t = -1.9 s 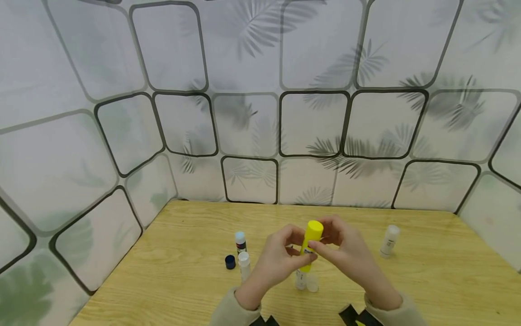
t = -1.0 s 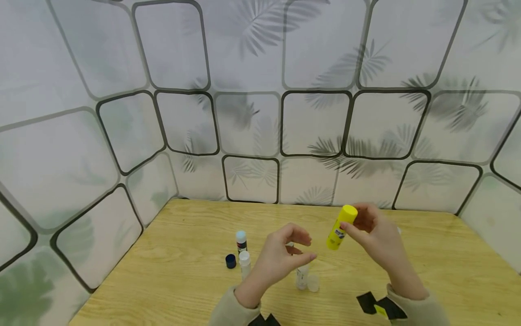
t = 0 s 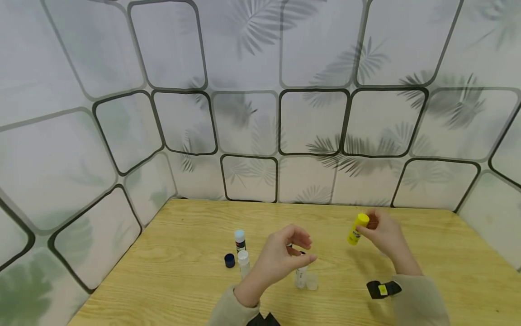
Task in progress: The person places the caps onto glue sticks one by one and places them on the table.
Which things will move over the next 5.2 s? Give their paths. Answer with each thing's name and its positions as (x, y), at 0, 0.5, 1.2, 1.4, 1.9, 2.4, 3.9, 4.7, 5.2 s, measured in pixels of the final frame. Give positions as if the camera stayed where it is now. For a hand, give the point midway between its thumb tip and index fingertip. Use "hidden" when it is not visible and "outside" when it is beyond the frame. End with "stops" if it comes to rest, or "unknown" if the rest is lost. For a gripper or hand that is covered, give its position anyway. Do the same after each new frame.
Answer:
yellow glue stick: (358, 229) (359, 236) (360, 237) (359, 237) (359, 237) (357, 246) stops
left hand: (314, 247) (314, 248) (315, 250) (315, 250) (316, 251) (316, 251) (312, 248) (305, 251) (306, 265)
right hand: (359, 222) (360, 229) (360, 229) (360, 228) (360, 228) (362, 222) (345, 222) stops

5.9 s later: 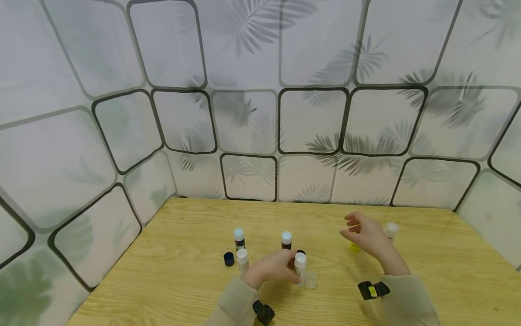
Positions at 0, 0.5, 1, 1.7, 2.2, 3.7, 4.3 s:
white glue stick: (300, 269) (299, 270) (301, 262) (301, 247) (293, 235) (292, 228) (293, 229)
left hand: (301, 272) (302, 273) (305, 265) (306, 249) (296, 233) stops

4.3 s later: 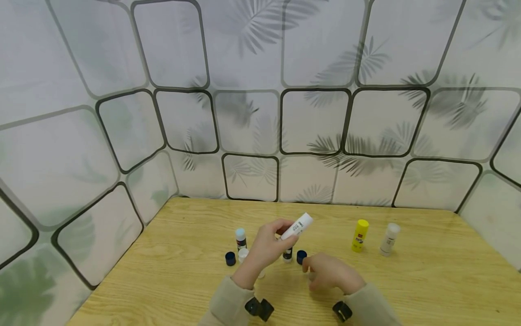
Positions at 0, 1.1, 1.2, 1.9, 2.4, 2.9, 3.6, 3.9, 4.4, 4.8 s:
white glue stick: (295, 229) (296, 230) (296, 230) (297, 230) (298, 232) (299, 233) (303, 235) (304, 237) stops
translucent glue stick cap: (312, 278) (310, 277) (310, 277) (313, 264) (324, 244) (330, 234) (328, 233) (328, 232) (328, 230) (324, 233)
left hand: (297, 230) (298, 230) (298, 230) (300, 231) (301, 233) (302, 234) (304, 238) (305, 240) stops
right hand: (307, 280) (308, 282) (308, 282) (312, 264) (322, 244) (329, 234) (326, 234) stops

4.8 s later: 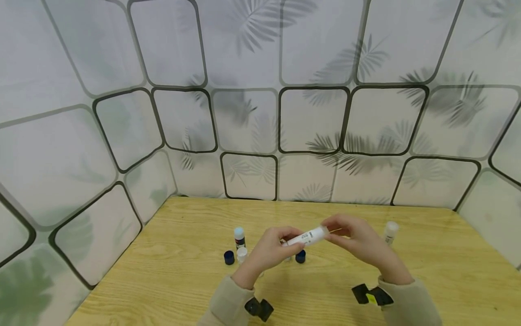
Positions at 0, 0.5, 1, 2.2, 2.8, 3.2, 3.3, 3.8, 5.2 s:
white glue stick: (305, 238) (306, 238) (304, 236) (305, 233) (305, 224) (320, 218) (323, 218) (327, 222) (330, 232)
translucent glue stick cap: (322, 232) (321, 231) (318, 228) (314, 219) (315, 211) (328, 208) (331, 207) (331, 212) (332, 221)
left hand: (306, 240) (307, 239) (305, 237) (307, 236) (307, 227) (298, 232) (297, 233) (296, 235) (295, 237)
right hand: (321, 231) (321, 230) (320, 225) (312, 216) (312, 211) (324, 208) (327, 207) (329, 211) (330, 220)

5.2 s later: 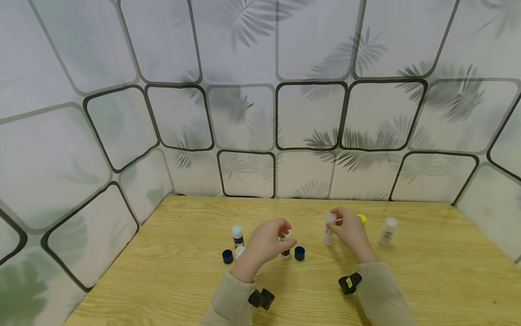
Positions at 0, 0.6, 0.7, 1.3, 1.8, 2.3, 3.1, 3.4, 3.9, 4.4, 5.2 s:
dark blue glue stick: (286, 248) (286, 248) (286, 248) (286, 244) (285, 243) (285, 244) (290, 230) (292, 223) stops
left hand: (294, 236) (292, 231) (291, 229) (287, 233) (286, 244) (287, 244) (292, 230) (291, 223) stops
right hand: (328, 217) (329, 217) (329, 216) (330, 215) (329, 216) (329, 216) (331, 214) (331, 211) (320, 213) (299, 235) (294, 253)

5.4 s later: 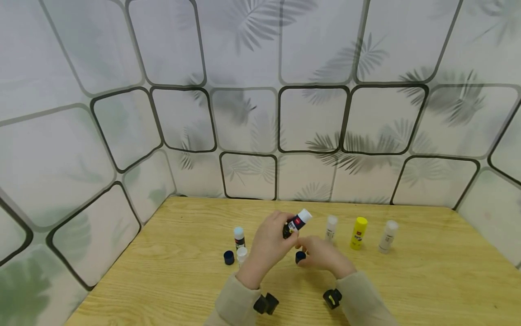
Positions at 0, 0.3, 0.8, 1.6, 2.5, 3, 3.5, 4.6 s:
dark blue glue stick: (296, 224) (296, 224) (297, 223) (296, 224) (298, 225) (301, 228) (303, 229) (305, 231)
dark blue glue stick cap: (300, 257) (300, 262) (303, 266) (305, 252) (320, 228) (322, 223) stops
left hand: (296, 225) (295, 224) (296, 225) (297, 225) (298, 227) (300, 229) (302, 230) (305, 231)
right hand: (296, 257) (297, 263) (301, 268) (303, 254) (317, 229) (318, 224) stops

